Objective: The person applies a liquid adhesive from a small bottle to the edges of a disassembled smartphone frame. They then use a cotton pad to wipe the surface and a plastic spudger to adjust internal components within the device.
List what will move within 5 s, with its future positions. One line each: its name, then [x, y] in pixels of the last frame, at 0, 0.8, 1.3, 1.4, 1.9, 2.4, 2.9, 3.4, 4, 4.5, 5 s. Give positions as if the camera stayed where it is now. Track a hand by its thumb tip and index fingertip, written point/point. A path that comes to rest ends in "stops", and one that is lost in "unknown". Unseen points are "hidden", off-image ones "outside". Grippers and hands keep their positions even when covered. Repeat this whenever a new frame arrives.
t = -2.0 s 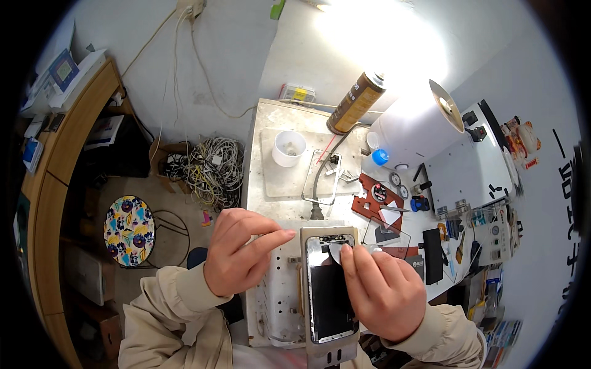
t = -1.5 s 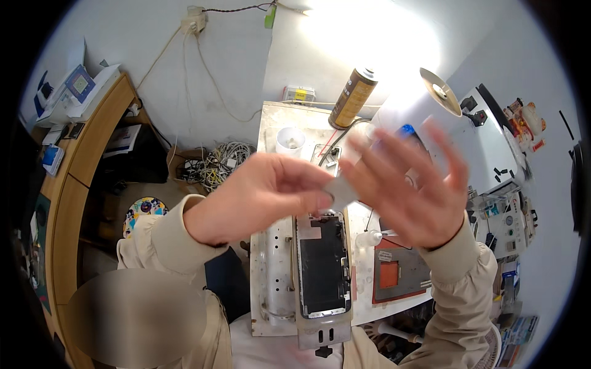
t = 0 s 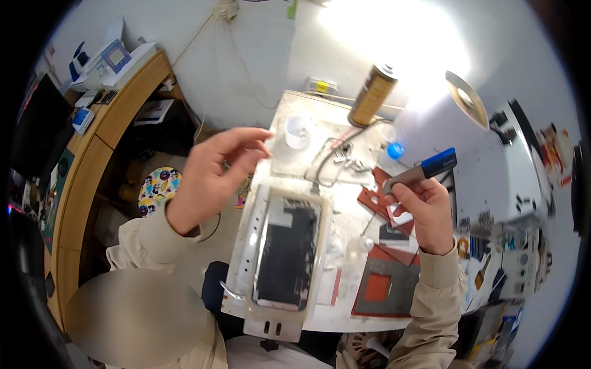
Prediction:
blue and black pry card: [425, 169] [332, 178] [341, 195] [337, 194] [333, 194] [329, 193] [328, 193] [328, 194] [329, 194] [334, 199] [342, 202]
small translucent plastic pick: [389, 186] [313, 213] [313, 229] [309, 226] [306, 217] [303, 218] [301, 217] [301, 216] [300, 217] [298, 218] [304, 218]
left hand: [258, 152]/[268, 134] [280, 232]/[269, 204] [277, 215]/[280, 207] [284, 212]/[283, 210] [297, 219]/[292, 212] [294, 218]/[291, 213] [292, 219]/[289, 214] [290, 222]/[288, 213] [289, 224]/[288, 213] [284, 228]/[287, 212] [290, 230]/[294, 213]
right hand: [397, 184]/[392, 182] [315, 209]/[318, 213] [317, 226]/[331, 227] [316, 227]/[319, 222] [312, 222]/[312, 218] [314, 226]/[311, 215] [306, 222]/[311, 216] [306, 219]/[308, 214] [307, 218]/[305, 212] [308, 227]/[303, 210] [315, 229]/[302, 202]

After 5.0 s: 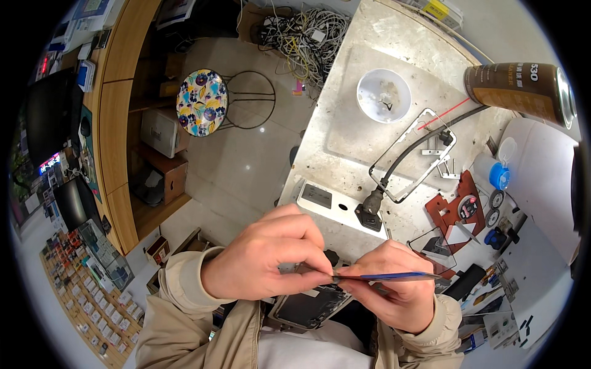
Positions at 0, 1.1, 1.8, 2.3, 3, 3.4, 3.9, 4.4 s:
blue and black pry card: [386, 277] [421, 253] [393, 246] [393, 250] [390, 255] [387, 257] [389, 266] [473, 247]
small translucent plastic pick: [336, 279] hidden [338, 276] [337, 276] [334, 276] [334, 276] [336, 276] [426, 271]
left hand: [319, 280]/[327, 274] [300, 300]/[297, 285] [323, 277]/[325, 268] [324, 279]/[324, 270] [322, 275]/[323, 267] [319, 277]/[322, 269] [319, 276]/[324, 272] [312, 255]/[309, 235]
right hand: [344, 288]/[340, 269] [358, 280]/[360, 269] [346, 282]/[349, 273] [344, 282]/[347, 273] [342, 280]/[343, 270] [339, 285]/[345, 270] [346, 283]/[344, 271] [429, 270]/[433, 264]

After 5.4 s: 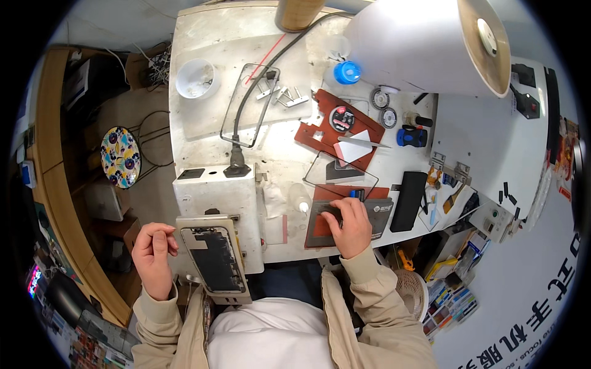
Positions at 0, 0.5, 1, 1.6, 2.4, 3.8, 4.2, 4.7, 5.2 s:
small translucent plastic pick: hidden hidden [351, 222] [222, 220] [220, 223] [222, 225] [220, 224] [218, 225] [223, 222]
left hand: [159, 229]/[169, 231] [170, 232]/[179, 227] [167, 226]/[176, 223] [211, 229]/[205, 220] [211, 234]/[209, 223] [212, 232]/[206, 226] [212, 234]/[206, 227] [210, 234]/[205, 227] [214, 230]/[211, 212]
right hand: [328, 214]/[335, 207] [339, 211]/[342, 202] [351, 206]/[351, 201] [231, 221]/[224, 207] [230, 225]/[225, 213] [234, 232]/[223, 218] [235, 233]/[223, 218] [233, 233]/[221, 218] [233, 234]/[220, 213]

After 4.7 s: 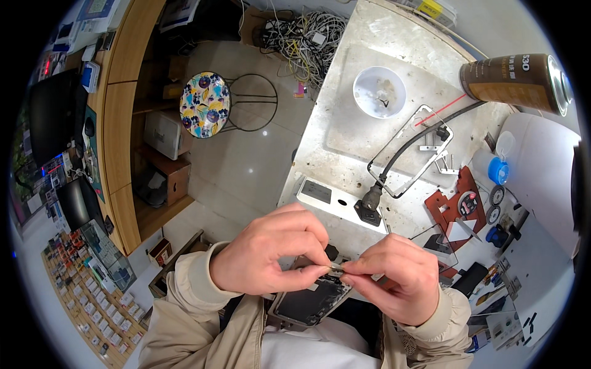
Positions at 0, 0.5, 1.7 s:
left hand: [320, 271]/[321, 266] [329, 272]/[339, 256] [332, 268]/[344, 264]
right hand: [347, 281]/[349, 268] [346, 282]/[350, 262] [373, 304]/[394, 292]

